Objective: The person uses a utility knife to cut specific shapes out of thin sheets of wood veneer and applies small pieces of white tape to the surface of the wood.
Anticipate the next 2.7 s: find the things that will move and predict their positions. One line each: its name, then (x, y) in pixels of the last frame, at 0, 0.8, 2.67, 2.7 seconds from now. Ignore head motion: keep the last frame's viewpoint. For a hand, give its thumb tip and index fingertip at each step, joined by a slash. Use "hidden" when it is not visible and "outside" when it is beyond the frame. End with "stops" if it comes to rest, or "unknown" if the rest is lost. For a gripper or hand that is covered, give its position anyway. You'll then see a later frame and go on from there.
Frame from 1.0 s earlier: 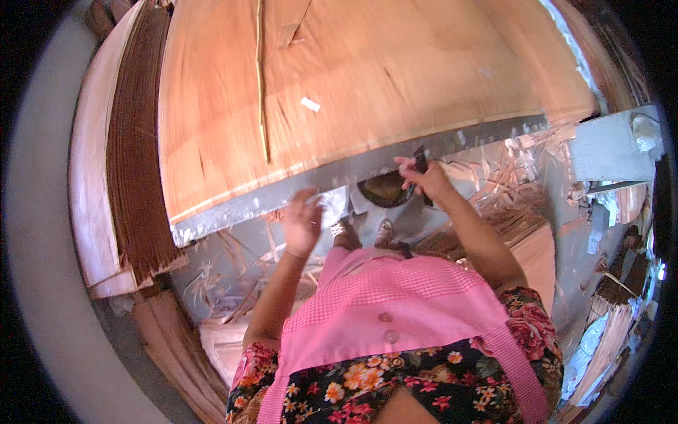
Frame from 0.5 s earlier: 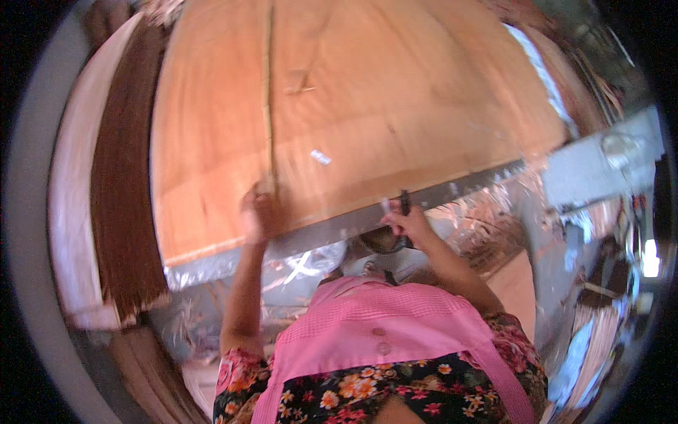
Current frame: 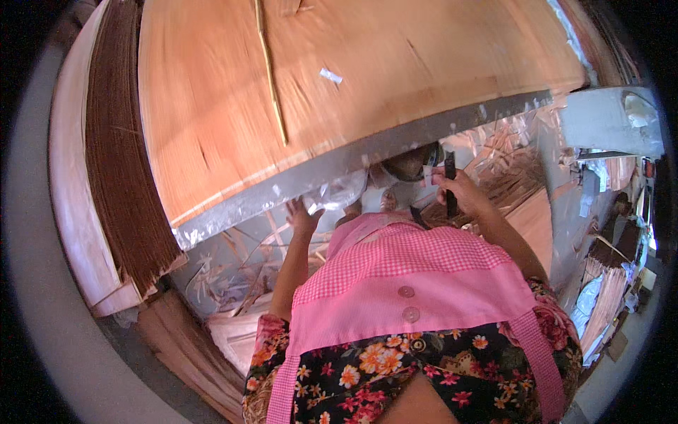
black utility knife: (450, 180) (458, 172) (410, 172) (410, 172)
small piece of white tape: (428, 175) (443, 172) (412, 147) (412, 147)
left hand: (320, 210)/(295, 197) (433, 208)/(432, 189) (388, 164)/(379, 156) (369, 176)/(363, 167)
right hand: (435, 179)/(428, 174) (450, 193)/(445, 169) (408, 156)/(407, 150) (408, 156)/(408, 149)

